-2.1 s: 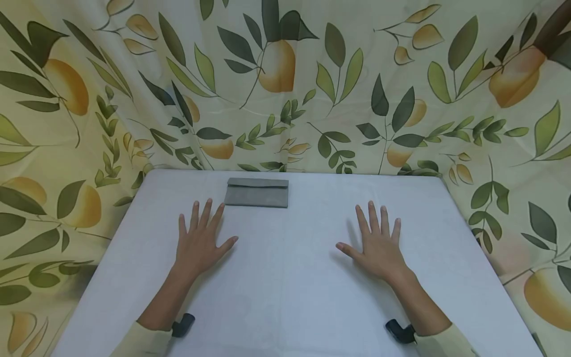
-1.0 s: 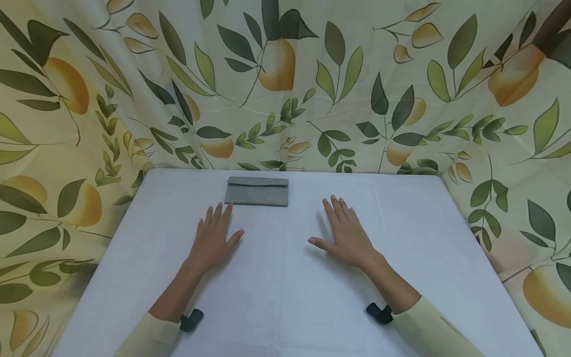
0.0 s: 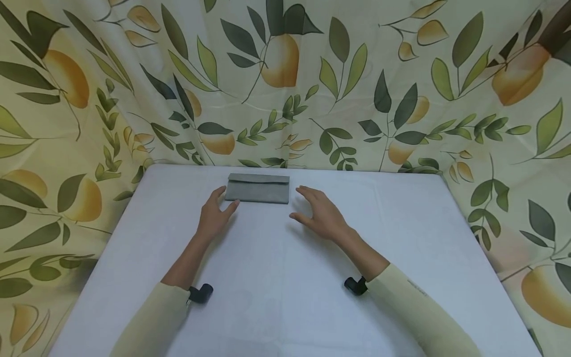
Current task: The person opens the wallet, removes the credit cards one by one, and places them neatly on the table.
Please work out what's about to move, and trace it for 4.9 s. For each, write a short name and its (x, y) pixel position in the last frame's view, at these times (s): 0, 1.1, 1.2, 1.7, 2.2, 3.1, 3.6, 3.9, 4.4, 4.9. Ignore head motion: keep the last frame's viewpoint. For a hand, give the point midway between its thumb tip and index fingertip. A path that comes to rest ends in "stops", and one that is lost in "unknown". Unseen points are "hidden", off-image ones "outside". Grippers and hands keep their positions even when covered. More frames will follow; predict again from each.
right hand: (304, 202) (281, 180) (279, 179) (274, 179) (270, 180) (270, 180) (270, 176) (270, 175) (270, 173) (272, 169)

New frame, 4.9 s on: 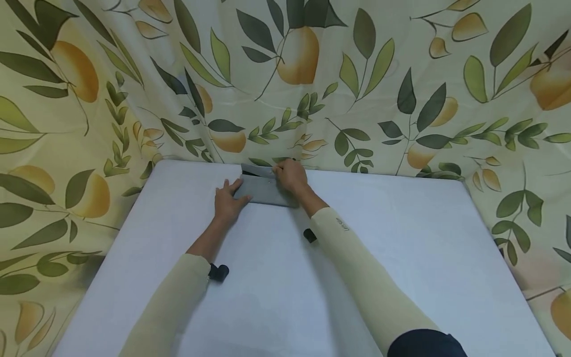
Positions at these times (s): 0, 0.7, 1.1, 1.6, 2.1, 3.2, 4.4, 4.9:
grey wallet: (268, 188) (267, 188) (268, 187) (267, 186) (268, 185) (267, 187) (267, 201) (267, 201)
left hand: (256, 187) (257, 187) (254, 187) (253, 188) (249, 191) (238, 187) (260, 198) (261, 195)
right hand: (284, 169) (292, 169) (298, 169) (299, 165) (298, 164) (304, 162) (298, 175) (296, 193)

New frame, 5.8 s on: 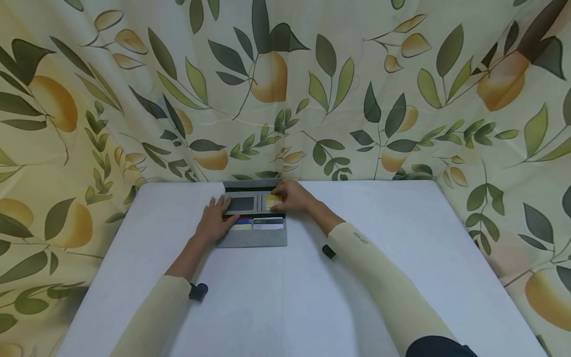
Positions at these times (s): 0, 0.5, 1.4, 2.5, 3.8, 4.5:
yellow credit card: (273, 201) (273, 202) (273, 201) (275, 201) (278, 200) (286, 196)
right hand: (282, 202) (282, 202) (282, 202) (283, 202) (293, 200) (305, 195)

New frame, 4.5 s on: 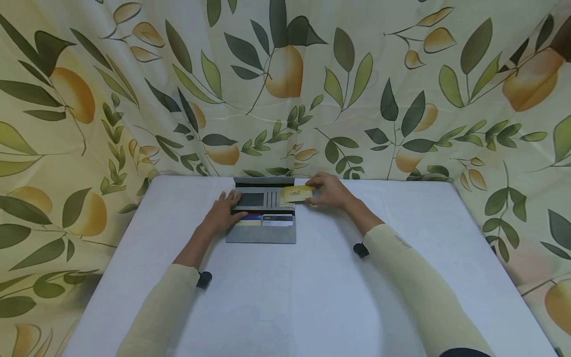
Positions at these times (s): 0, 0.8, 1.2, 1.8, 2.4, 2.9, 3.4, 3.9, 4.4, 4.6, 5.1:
yellow credit card: (297, 193) (308, 191) stops
right hand: (316, 194) (326, 191) (328, 192) (329, 193) (329, 193) (329, 193) (329, 193) (329, 193) (328, 193) (328, 193) (324, 192)

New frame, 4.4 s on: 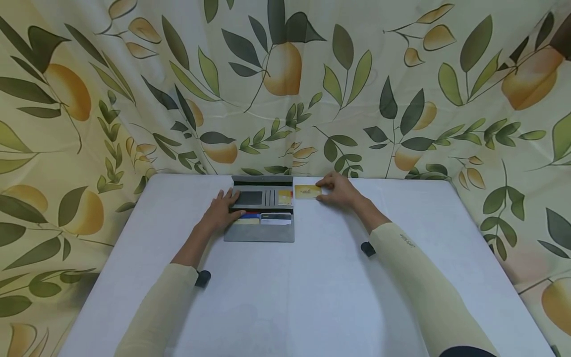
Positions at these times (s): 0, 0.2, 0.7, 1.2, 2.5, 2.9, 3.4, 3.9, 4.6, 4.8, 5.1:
right hand: (327, 192) (327, 191) (323, 190) (308, 191) (294, 198) (296, 199) (295, 198) (295, 199) (298, 199) stops

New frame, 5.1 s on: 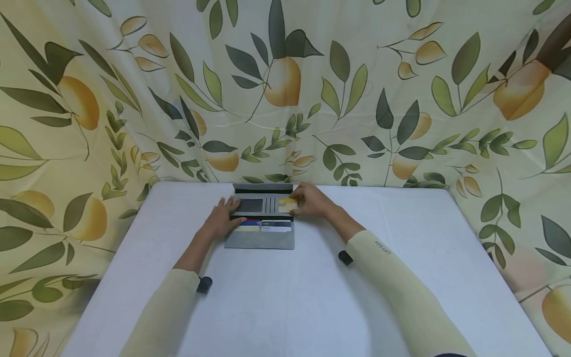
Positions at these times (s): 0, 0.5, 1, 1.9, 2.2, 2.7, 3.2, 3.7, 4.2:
yellow credit card: (288, 205) (291, 204) (297, 202) (319, 198) (325, 197) (332, 199) stops
right hand: (300, 205) (307, 205) (314, 202) (336, 197) (342, 196) (349, 199) stops

